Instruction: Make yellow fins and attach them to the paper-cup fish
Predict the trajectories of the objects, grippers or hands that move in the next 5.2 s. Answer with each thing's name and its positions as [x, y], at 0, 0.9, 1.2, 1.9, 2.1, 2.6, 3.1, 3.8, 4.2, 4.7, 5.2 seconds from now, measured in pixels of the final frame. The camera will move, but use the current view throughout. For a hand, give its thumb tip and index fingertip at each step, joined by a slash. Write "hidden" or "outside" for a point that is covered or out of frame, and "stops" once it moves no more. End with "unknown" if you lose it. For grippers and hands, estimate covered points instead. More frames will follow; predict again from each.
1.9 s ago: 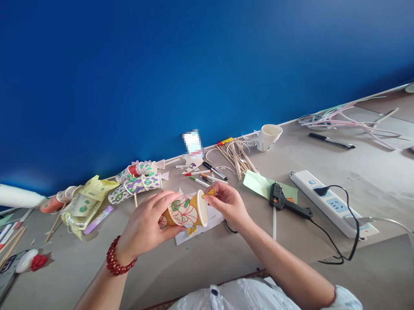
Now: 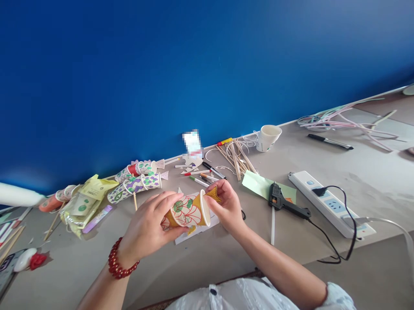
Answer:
orange and yellow paper-cup fish: [185, 212] [182, 222] [181, 232] [175, 242] [177, 239] [179, 228] [178, 224] [169, 198] [174, 194] [175, 195] [170, 196]
yellow paper tail fin: [214, 195] [213, 199] [215, 205] [208, 209] [209, 208] [210, 201] [207, 198] [189, 185] stops
left hand: [186, 225]/[183, 195] [186, 238]/[181, 205] [186, 252]/[180, 215] [180, 262]/[171, 226] [181, 258]/[174, 224] [183, 243]/[177, 211] [180, 236]/[174, 207] [173, 207]/[167, 190] [177, 203]/[173, 185] [177, 202]/[174, 183] [167, 208]/[164, 185]
right hand: [206, 195]/[212, 193] [204, 202]/[209, 200] [205, 211]/[212, 208] [199, 220]/[206, 215] [200, 218]/[207, 213] [201, 208]/[208, 204] [197, 204]/[204, 201] [205, 194]/[205, 182] [204, 212]/[201, 210] [203, 216]/[200, 218] [208, 215]/[207, 217]

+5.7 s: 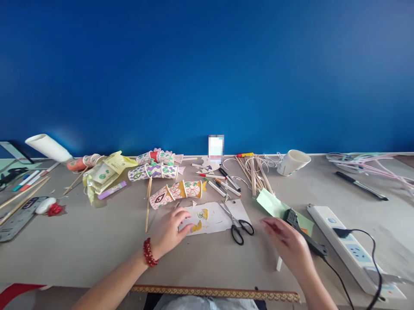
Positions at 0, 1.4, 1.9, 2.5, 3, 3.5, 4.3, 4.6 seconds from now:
small yellow paper fin: [196, 226] hidden hidden hidden hidden [227, 195] [191, 209] [189, 209]
black hot glue gun: [295, 224] [297, 231] [306, 241] [302, 234] [302, 227] [303, 225] [223, 218] [219, 225]
light green paper sheet: [276, 206] [276, 206] [276, 206] [276, 206] [285, 206] [276, 212] stops
left hand: [190, 221]/[191, 219] [227, 221]/[226, 222] [267, 197]/[266, 198] [264, 190]/[265, 189] [282, 192]/[280, 187] [230, 193]/[223, 195] [192, 207]/[189, 210] [190, 208]/[186, 211]
right hand: [265, 224]/[262, 226] [302, 241]/[304, 237] [306, 252]/[311, 252] [304, 242]/[308, 241] [307, 237]/[310, 233] [295, 234]/[286, 220] [217, 226]/[215, 228] [216, 233]/[213, 230]

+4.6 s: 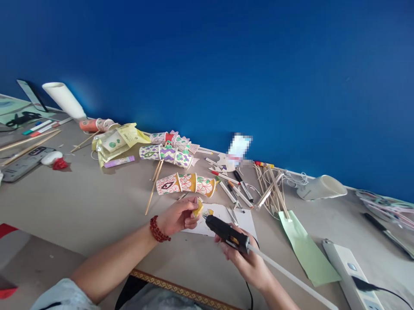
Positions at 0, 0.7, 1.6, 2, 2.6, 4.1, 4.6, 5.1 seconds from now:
right hand: [223, 242]/[218, 237] [222, 241]/[223, 246] [222, 239]/[225, 246] [223, 240]/[225, 245] [222, 240]/[224, 245] [221, 241]/[222, 241] [221, 240]/[222, 240] unknown

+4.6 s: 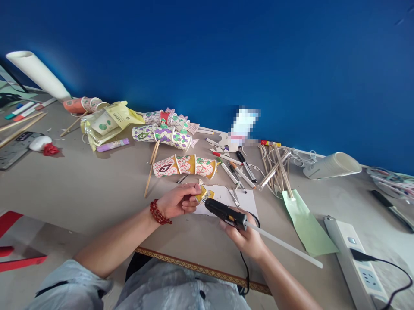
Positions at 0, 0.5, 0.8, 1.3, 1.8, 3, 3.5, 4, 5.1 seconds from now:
black hot glue gun: [227, 214] [228, 213] [229, 212] [230, 210] [230, 210] [229, 209] [258, 204] [269, 219] [364, 229]
light green paper sheet: [308, 224] [308, 224] [308, 224] [308, 224] [308, 224] [308, 224] [308, 224] [308, 224] [279, 203]

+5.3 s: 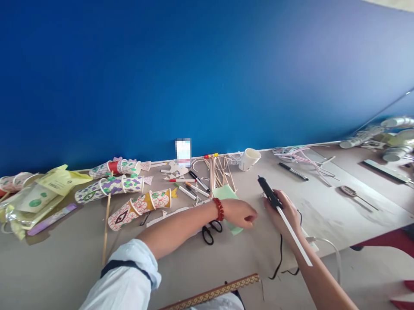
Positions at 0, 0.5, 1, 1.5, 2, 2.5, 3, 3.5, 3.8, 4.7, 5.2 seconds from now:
small yellow paper fin: hidden [216, 229] [212, 233] [224, 230] [235, 228] [219, 226] [182, 236] [149, 193] [142, 191] stops
black hot glue gun: [270, 195] [236, 209] [226, 214] [246, 211] [249, 215] [248, 212] [248, 206] stops
light green paper sheet: [228, 200] [224, 209] [222, 219] [240, 219] [242, 205] [238, 195] stops
left hand: [249, 226]/[246, 222] [213, 231]/[211, 228] [208, 236]/[206, 233] [233, 243]/[229, 240] [231, 231]/[231, 231] [222, 224]/[216, 222] [178, 240]/[177, 240] [108, 207]/[114, 210] [134, 203]/[132, 188] [146, 205]/[140, 186] [146, 205]/[142, 187]
right hand: [266, 197]/[267, 194] [248, 213]/[240, 206] [243, 221]/[230, 212] [260, 218]/[248, 208] [262, 222]/[252, 212] [257, 217]/[248, 207] [184, 237]/[188, 237] [157, 190]/[160, 192] [149, 187]/[151, 189] [150, 189]/[153, 190] [151, 190]/[153, 191]

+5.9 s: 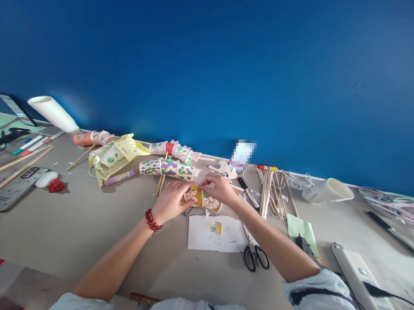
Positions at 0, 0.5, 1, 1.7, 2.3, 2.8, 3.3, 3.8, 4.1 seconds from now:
left hand: [195, 200]/[196, 184] [196, 200]/[196, 185] [196, 200]/[196, 185] [196, 200]/[196, 185] [195, 200]/[196, 185] [195, 200]/[197, 185] [196, 200]/[197, 183] [193, 187]/[194, 184] [193, 184]/[194, 187]

